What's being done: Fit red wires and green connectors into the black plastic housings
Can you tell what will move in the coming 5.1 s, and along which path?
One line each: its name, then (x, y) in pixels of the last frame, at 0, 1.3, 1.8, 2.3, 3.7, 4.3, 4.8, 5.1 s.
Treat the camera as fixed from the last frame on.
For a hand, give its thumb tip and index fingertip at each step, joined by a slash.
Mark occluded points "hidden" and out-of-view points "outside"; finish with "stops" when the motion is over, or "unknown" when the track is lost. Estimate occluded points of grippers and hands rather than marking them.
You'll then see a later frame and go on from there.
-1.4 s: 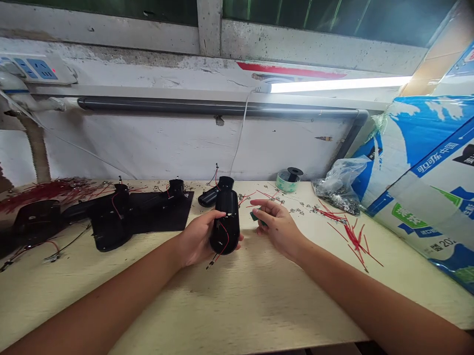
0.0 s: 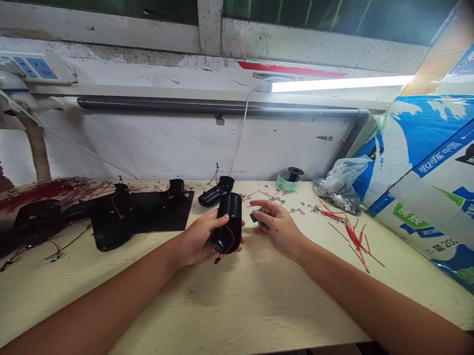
black plastic housing with wires: (228, 223) (225, 213) (219, 207) (214, 204) (220, 215) (226, 221) (229, 231) (230, 233)
small flat green tool: (258, 219) (266, 219) (263, 228) (260, 229) (271, 210) (271, 205) (275, 214) (277, 213)
left hand: (231, 216)/(237, 214) (221, 201)/(231, 198) (215, 196)/(222, 188) (217, 199)/(214, 189) (221, 200)/(222, 198) (228, 207)/(225, 201) (233, 214)/(230, 212) (233, 217)/(231, 217)
right hand: (251, 211)/(250, 204) (252, 211)/(245, 216) (243, 229)/(239, 229) (238, 228)/(234, 226) (264, 210)/(260, 212) (263, 202)/(262, 206) (265, 194)/(268, 203) (264, 197)/(273, 205)

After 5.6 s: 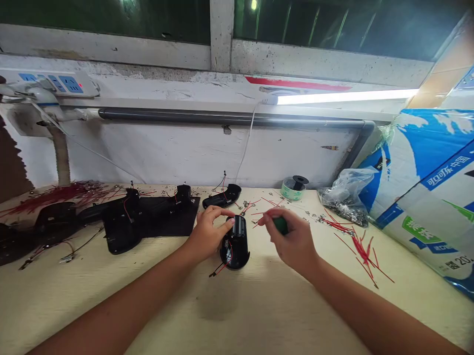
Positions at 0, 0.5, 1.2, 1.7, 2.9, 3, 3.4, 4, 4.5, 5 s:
small flat green tool: (279, 225) (276, 226) (272, 227) (273, 224) (265, 244) (267, 241) (265, 239) (264, 237) (264, 236) (263, 242)
red wire with metal terminal: (258, 223) (240, 231) (229, 228) (233, 222) (247, 238) (244, 235) (247, 229) (244, 233) stops
left hand: (234, 218)/(235, 215) (243, 221)/(245, 230) (234, 211)/(232, 218) (240, 218)/(237, 216) (249, 235)/(252, 239) (247, 229)/(250, 239) (244, 231)/(247, 228) (243, 234)/(247, 239) (244, 232)/(247, 239) (242, 234)/(245, 236)
right hand: (264, 217)/(265, 217) (257, 246)/(240, 242) (259, 222)/(259, 211) (259, 220)/(259, 219) (250, 233)/(257, 248) (254, 228)/(261, 242) (250, 223)/(250, 239) (245, 229)/(244, 244) (245, 227)/(244, 243) (246, 231)/(252, 251)

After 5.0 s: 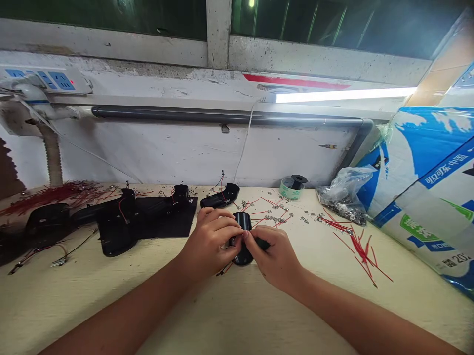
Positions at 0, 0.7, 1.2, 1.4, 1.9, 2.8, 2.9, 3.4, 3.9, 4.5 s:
small flat green tool: (261, 243) (259, 244) (261, 240) (261, 239) (260, 229) (249, 227) (249, 227) (259, 226) (253, 235) (253, 233)
left hand: (240, 235)/(244, 236) (243, 240)/(239, 244) (242, 233)/(250, 230) (242, 234)/(249, 233) (241, 230)/(242, 236) (245, 235)/(239, 246) (245, 236)/(236, 247) (246, 236)/(242, 243) stops
right hand: (244, 232)/(251, 252) (241, 237)/(251, 257) (245, 232)/(254, 250) (243, 232)/(247, 248) (252, 219)/(253, 223) (244, 229)/(246, 233) (242, 231)/(249, 238) (250, 221)/(256, 225) (246, 224)/(251, 239) (245, 226)/(250, 237)

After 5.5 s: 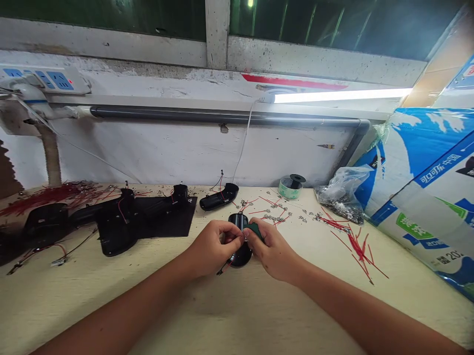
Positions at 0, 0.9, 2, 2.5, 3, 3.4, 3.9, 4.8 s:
black plastic housing with wires: (239, 242) (239, 242) (249, 246) (249, 250) (248, 251) stops
left hand: (247, 237)/(244, 246) (244, 231)/(241, 239) (244, 229)/(241, 235) (240, 238)/(242, 245) (240, 240)/(244, 246) (240, 243)/(241, 252) (240, 240)/(242, 248) (241, 242)/(241, 253)
right hand: (242, 228)/(254, 240) (249, 217)/(246, 227) (247, 224)/(255, 236) (247, 224)/(253, 236) (246, 227)/(256, 238) (246, 228)/(257, 241) (246, 228)/(256, 241) (246, 227)/(253, 240)

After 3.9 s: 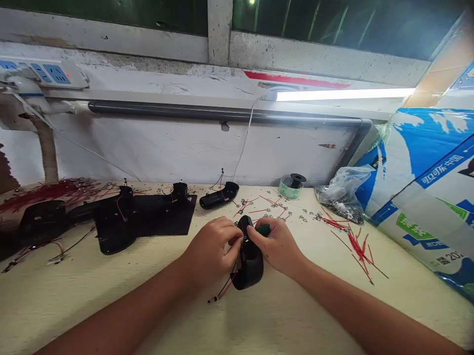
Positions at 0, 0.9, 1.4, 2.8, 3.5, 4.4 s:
black plastic housing with wires: (247, 253) (247, 253) (249, 238) (237, 235) (238, 235) (238, 239)
small flat green tool: (262, 231) (261, 230) (270, 222) (257, 230) stops
red wire with metal terminal: (243, 242) (244, 242) (241, 239) (232, 243) (234, 245) (235, 249)
left hand: (241, 239)/(243, 248) (242, 242)/(241, 252) (240, 220)/(237, 206) (241, 224)/(243, 222) (244, 223)/(246, 217) (246, 227)/(247, 217)
right hand: (247, 228)/(257, 241) (247, 226)/(253, 240) (252, 215)/(256, 229) (254, 215)/(255, 225) (250, 219)/(247, 221) (243, 227)/(247, 229)

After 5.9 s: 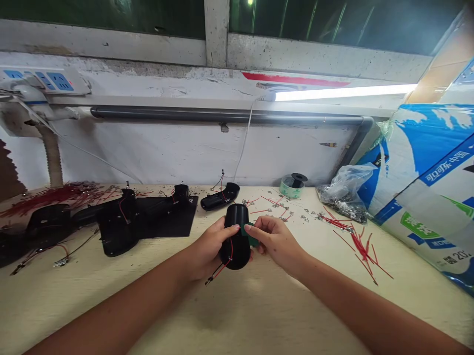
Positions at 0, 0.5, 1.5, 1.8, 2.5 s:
black plastic housing with wires: (236, 237) (236, 240) (232, 231) (232, 227) (228, 224)
small flat green tool: (251, 236) (251, 244) (263, 235) (265, 238) (260, 249)
red wire with metal terminal: (231, 246) (231, 249) (228, 239) (228, 236) (226, 232)
left hand: (241, 225)/(243, 222) (244, 228)/(245, 223) (234, 219)/(240, 216) (234, 218)/(240, 216) (229, 218)/(231, 215)
right hand: (244, 224)/(259, 234) (240, 229)/(261, 241) (252, 222)/(264, 231) (258, 229)/(270, 226) (242, 255)/(236, 232)

